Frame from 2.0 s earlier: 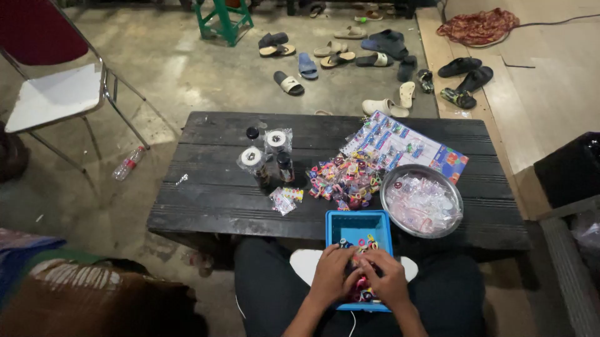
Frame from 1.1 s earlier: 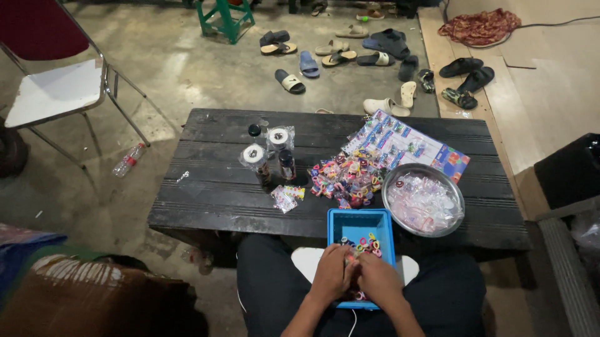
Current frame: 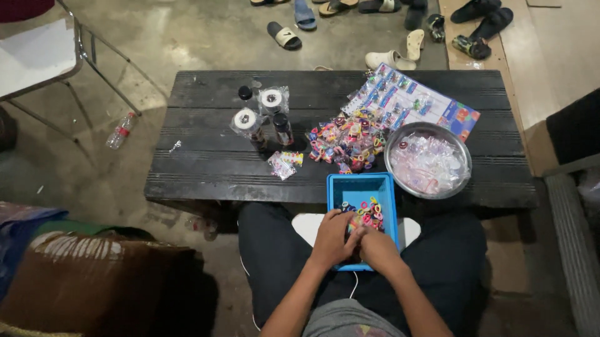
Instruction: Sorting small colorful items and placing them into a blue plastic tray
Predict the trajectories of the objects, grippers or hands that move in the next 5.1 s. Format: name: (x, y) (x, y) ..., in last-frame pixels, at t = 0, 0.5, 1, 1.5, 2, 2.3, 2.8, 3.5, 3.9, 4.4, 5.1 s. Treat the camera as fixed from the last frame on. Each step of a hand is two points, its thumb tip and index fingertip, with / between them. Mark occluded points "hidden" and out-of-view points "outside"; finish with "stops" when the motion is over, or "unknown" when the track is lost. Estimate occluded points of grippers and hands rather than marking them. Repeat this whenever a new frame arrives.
right hand: (361, 246)/(363, 243) (361, 247)/(362, 239) (361, 248)/(363, 247) (369, 226)/(369, 224) (371, 221)/(371, 215) (370, 222)/(370, 214) (363, 224)/(363, 217) (357, 232)/(358, 225) (357, 228)/(358, 225) (359, 227)/(359, 224) (363, 227)/(363, 220)

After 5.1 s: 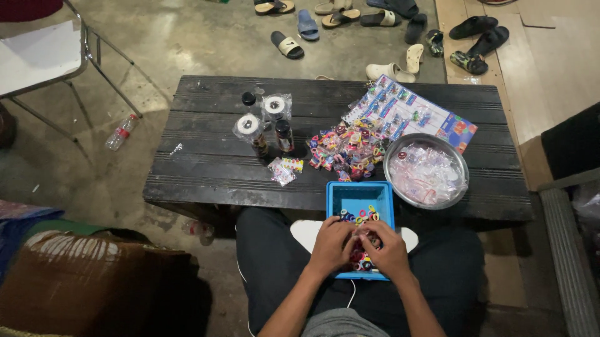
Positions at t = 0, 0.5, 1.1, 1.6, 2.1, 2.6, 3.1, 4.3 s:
left hand: (357, 236)/(359, 231) (354, 233)/(361, 227) (354, 233)/(361, 225) (357, 237)/(360, 219) (359, 240)/(358, 225) (359, 238)/(352, 220) (358, 238)/(355, 225) (355, 242)/(357, 226)
right hand: (362, 236)/(362, 229) (362, 235)/(360, 229) (360, 235)/(360, 225) (361, 234)/(360, 229) (360, 238)/(356, 229) (362, 247)/(365, 242) (355, 253)/(355, 234) (353, 240)/(351, 236)

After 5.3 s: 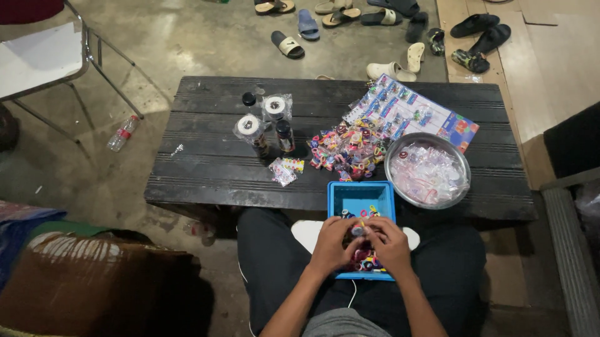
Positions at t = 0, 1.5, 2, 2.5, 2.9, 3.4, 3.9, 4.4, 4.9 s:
right hand: (367, 230)/(365, 225) (364, 232)/(365, 226) (364, 236)/(362, 234) (362, 235)/(361, 235) (364, 233)/(358, 227) (361, 247)/(359, 242) (369, 232)/(365, 229) (369, 231)/(359, 231) (365, 235)/(359, 229)

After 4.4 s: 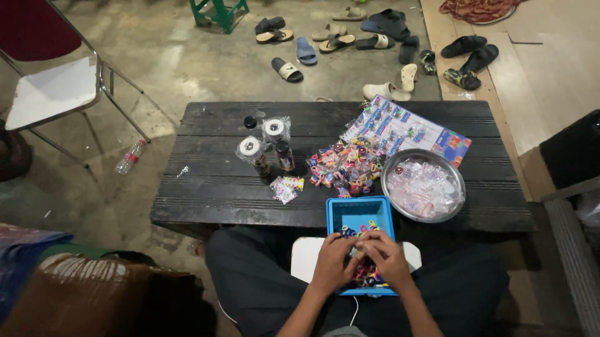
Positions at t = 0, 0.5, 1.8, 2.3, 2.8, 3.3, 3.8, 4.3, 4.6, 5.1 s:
right hand: (367, 245)/(358, 245) (363, 249)/(358, 243) (363, 270)/(364, 264) (373, 245)/(378, 235) (366, 244)/(365, 241) (360, 250)/(362, 242) (361, 248)/(362, 242) stops

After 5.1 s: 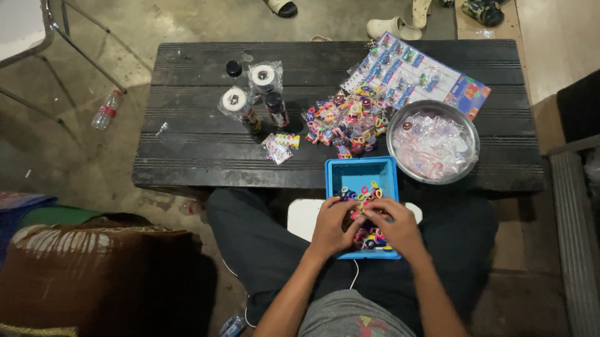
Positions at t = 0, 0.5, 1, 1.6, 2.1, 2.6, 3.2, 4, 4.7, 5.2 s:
small clear bag of colorful hair ties: (359, 213) (373, 112) (364, 102) hidden hidden hidden hidden hidden hidden hidden
small clear plastic bag: hidden hidden hidden (403, 139) (386, 168) (357, 218) stops
left hand: (364, 220)/(359, 202) (362, 219)/(358, 202) (362, 217)/(360, 204) (362, 217)/(359, 206) (361, 220)/(353, 195) (363, 222)/(357, 213) (360, 219)/(359, 211) (358, 220)/(360, 204) (362, 223)/(360, 207) (358, 218)/(357, 218)
right hand: (365, 213)/(365, 208) (379, 116)/(380, 108) (368, 105)/(364, 94) (402, 142)/(402, 135) (396, 170)/(395, 168) (366, 216)/(362, 212) (362, 221)/(361, 216) (364, 218)/(363, 211) (361, 221)/(360, 215) (362, 226)/(359, 220)

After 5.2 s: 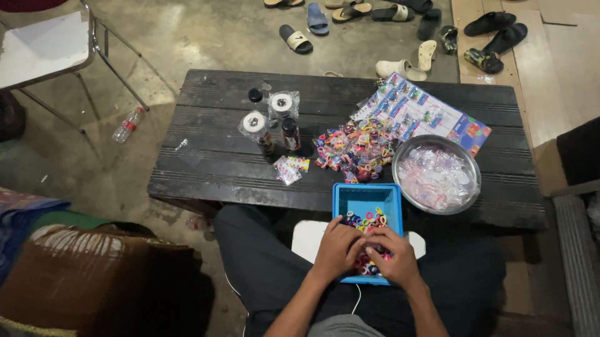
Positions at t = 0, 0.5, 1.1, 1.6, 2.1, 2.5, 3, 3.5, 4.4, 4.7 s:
small clear plastic bag: (366, 241) (363, 238) (367, 238) (368, 240) (372, 238) (372, 239) (370, 242) (371, 242) (376, 233) (373, 234)
left hand: (364, 239)/(363, 239) (366, 250)/(365, 227) (367, 250)/(367, 231) (367, 248)/(370, 232) (361, 241)/(364, 238) (360, 237)/(363, 237) (361, 237)/(362, 239) (363, 240)/(363, 237) (364, 239)/(367, 229) (364, 238)/(365, 236)
right hand: (367, 248)/(365, 242) (366, 241)/(368, 233) (365, 245)/(364, 241) (364, 247)/(364, 243) (381, 239)/(379, 240) (381, 241)/(375, 238) (381, 240)/(372, 239) (381, 240)/(373, 236) (374, 238)/(378, 224) (371, 240)/(374, 226)

